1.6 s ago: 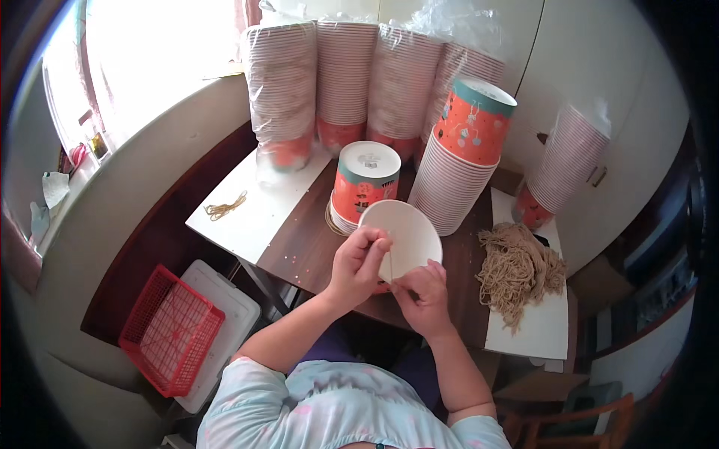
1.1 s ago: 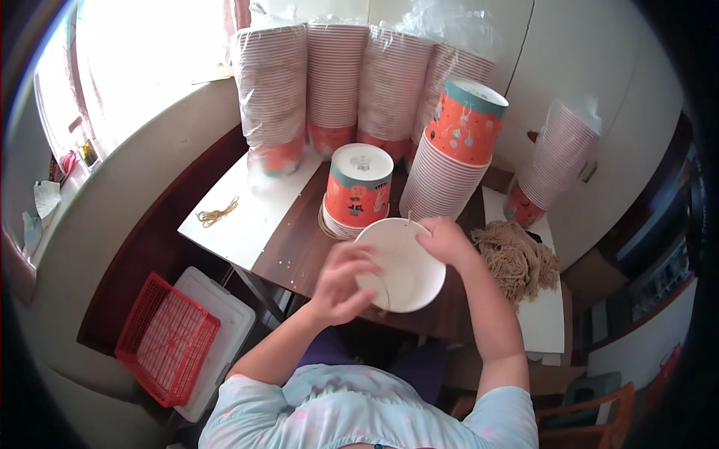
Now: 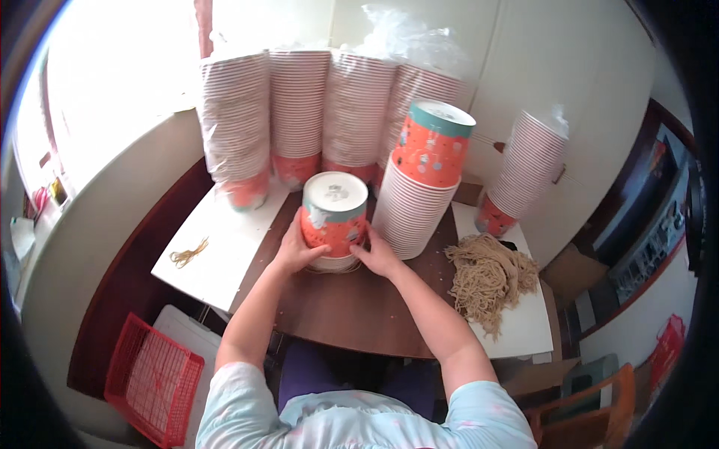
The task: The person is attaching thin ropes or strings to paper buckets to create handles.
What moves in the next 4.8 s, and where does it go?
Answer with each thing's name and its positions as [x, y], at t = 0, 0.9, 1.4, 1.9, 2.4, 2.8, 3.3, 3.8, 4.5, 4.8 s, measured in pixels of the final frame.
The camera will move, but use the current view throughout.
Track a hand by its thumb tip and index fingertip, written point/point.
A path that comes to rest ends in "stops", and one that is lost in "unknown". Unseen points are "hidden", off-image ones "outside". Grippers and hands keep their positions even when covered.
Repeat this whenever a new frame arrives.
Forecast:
orange paper bucket with teal band: [434, 144] [462, 53] [403, 289] [391, 294] stops
thin tan twine string: hidden hidden hidden hidden [492, 230] [491, 207] [484, 244] [458, 285] [416, 340] [399, 338]
left hand: [331, 248]/[309, 207] [433, 191]/[394, 145] [387, 321]/[371, 300] [369, 295]/[348, 297] [450, 252]/[445, 233] [450, 276]/[455, 263] [474, 274]/[469, 278] [419, 306]/[416, 319] [397, 320]/[399, 330] [395, 327]/[400, 346]
right hand: [354, 243]/[362, 221] [496, 40]/[510, 37] [431, 315]/[420, 309] [462, 285]/[461, 282] [493, 207]/[492, 213] [550, 143]/[548, 150] [511, 217]/[505, 226] [420, 321]/[412, 273] [411, 325]/[409, 320] [409, 343]/[412, 338]

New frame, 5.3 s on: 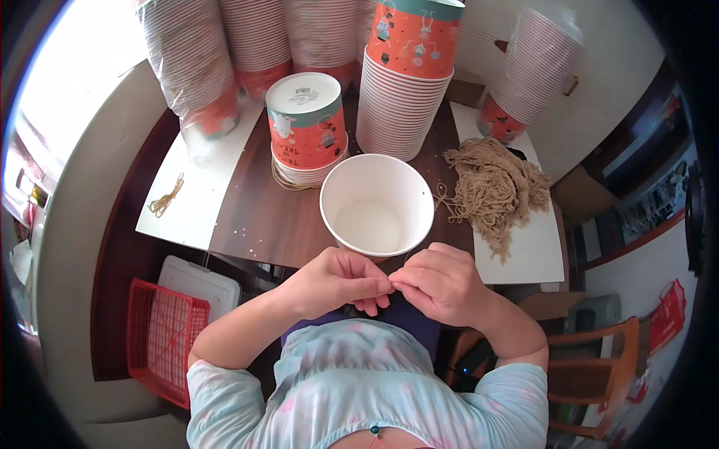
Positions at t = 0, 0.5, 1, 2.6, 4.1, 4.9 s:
orange paper bucket with teal band: [376, 208] [376, 208] [376, 208] [372, 185] [368, 200] [329, 187]
thin tan twine string: [392, 282] [366, 264] [401, 240] [358, 228] [357, 250] [331, 244]
left hand: [384, 280]/[387, 292] [350, 273]/[360, 266] [311, 228]/[313, 216] [334, 238]/[340, 238] [349, 259]/[345, 249] [331, 243]/[318, 236]
right hand: [402, 284]/[401, 277] [378, 269]/[379, 264] [343, 214]/[342, 213] [370, 231]/[381, 227] [372, 259]/[375, 256] [346, 239]/[333, 236]

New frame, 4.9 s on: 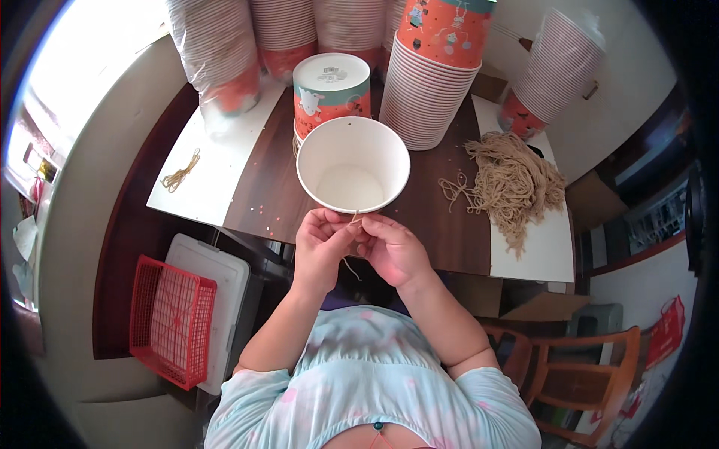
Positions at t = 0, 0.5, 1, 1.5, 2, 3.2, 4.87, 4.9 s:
orange paper bucket with teal band: [353, 167] [371, 166] [368, 165] [348, 167] [351, 170] [338, 172] [420, 194] [420, 194]
thin tan twine string: [353, 224] [353, 220] [355, 220] [343, 225] [349, 224] [352, 226] [406, 186] [407, 188]
left hand: [353, 224]/[339, 216] [350, 218]/[341, 209] [355, 223]/[341, 207] [350, 229]/[332, 211] [349, 228]/[337, 221] [342, 239]/[345, 239] [382, 197]/[385, 213] [383, 199]/[384, 215]
right hand: [368, 220]/[355, 217] [365, 220]/[353, 216] [367, 223]/[362, 221] [357, 229]/[352, 225] [362, 223]/[353, 220] [371, 215]/[377, 211] [428, 184]/[427, 183] [429, 188]/[429, 183]

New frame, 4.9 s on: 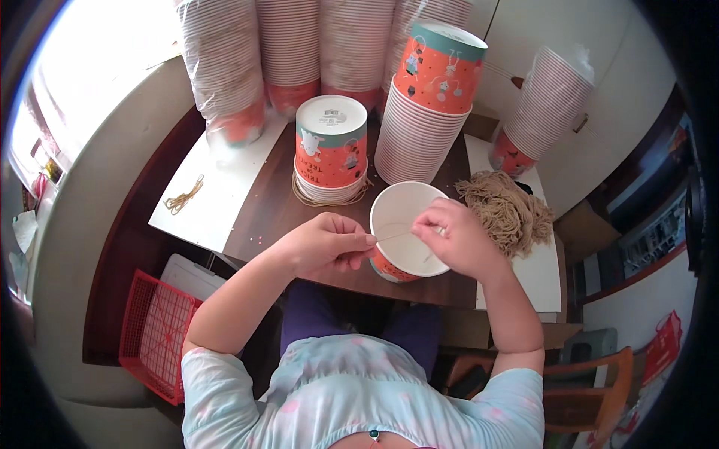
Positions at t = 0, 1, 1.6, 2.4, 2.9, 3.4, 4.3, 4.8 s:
orange paper bucket with teal band: [410, 232] [410, 230] [410, 230] [413, 239] [417, 238] [409, 225] [407, 230] [377, 214]
thin tan twine string: [397, 228] [408, 241] [407, 243] [409, 252] [402, 251] [392, 249] [385, 228] [362, 259]
left hand: [374, 238]/[375, 252] [362, 209]/[368, 204] [360, 216]/[369, 209] [363, 220]/[367, 214] [366, 224]/[368, 220] [357, 233]/[364, 240] [354, 257]/[351, 253] [359, 263]/[354, 261]
right hand: [417, 228]/[418, 223] [384, 208]/[386, 212] [381, 215]/[386, 220] [380, 218]/[385, 224] [375, 221]/[379, 227] [411, 279]/[415, 262] [376, 257]/[379, 253] [382, 274]/[384, 268]

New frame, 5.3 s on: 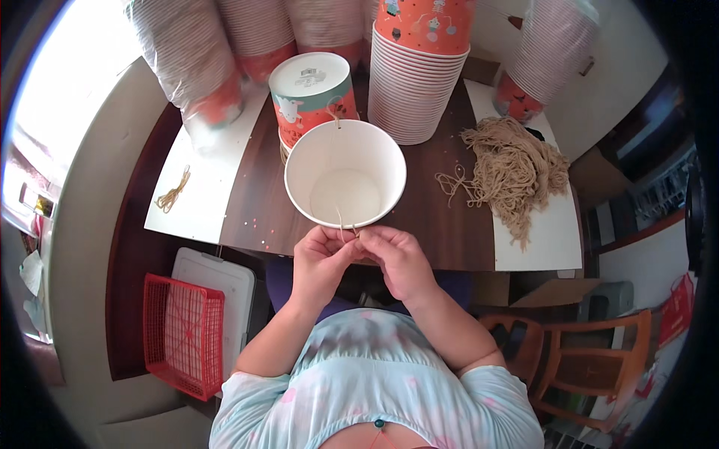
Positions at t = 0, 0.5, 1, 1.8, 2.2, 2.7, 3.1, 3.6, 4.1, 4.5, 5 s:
thin tan twine string: [340, 221] [335, 198] [334, 200] [336, 199] [337, 196] [334, 194] [330, 194] [333, 194] [342, 193] stops
left hand: [357, 240]/[351, 236] [348, 239]/[342, 236] [349, 243]/[341, 240] [345, 250]/[343, 241] [337, 249]/[335, 242] [343, 243]/[346, 224] [340, 236]/[343, 219] [343, 239]/[344, 221] [351, 233]/[351, 229] [346, 235]/[350, 239] [343, 232]/[347, 235]
right hand: [365, 234]/[351, 230] [370, 235]/[375, 226] [355, 235]/[347, 231] [361, 229]/[351, 234] [362, 226]/[354, 228] [369, 234]/[369, 239] [362, 235]/[354, 227] [357, 232]/[348, 227] [362, 235]/[355, 233] [356, 231]/[358, 222] [363, 227]/[359, 220]

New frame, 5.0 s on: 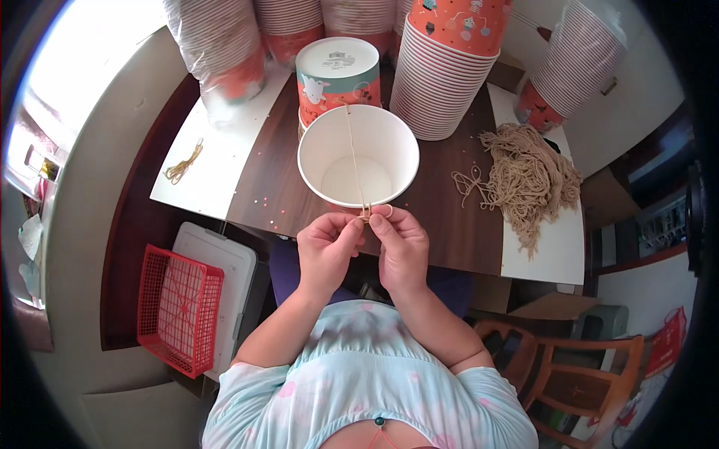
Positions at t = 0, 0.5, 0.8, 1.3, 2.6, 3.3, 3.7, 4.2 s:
orange paper bucket with teal band: [358, 158] [359, 157] [361, 156] [363, 156] [362, 164] [359, 188] [374, 170] [380, 141]
thin tan twine string: [358, 178] [360, 177] [362, 176] [364, 172] [354, 166] [377, 208] [348, 172] [344, 228]
left hand: [357, 219]/[360, 222] [367, 229]/[361, 219] [365, 231]/[364, 216] [357, 225]/[366, 214] [366, 226]/[375, 220] [360, 209]/[367, 206] [319, 148]/[325, 155] [323, 226]/[321, 222]
right hand: [378, 216]/[374, 208] [378, 218]/[381, 207] [382, 217]/[382, 205] [394, 213]/[388, 206] [406, 198]/[411, 190] [392, 224]/[400, 224] [392, 217]/[401, 212] [446, 146]/[439, 115]

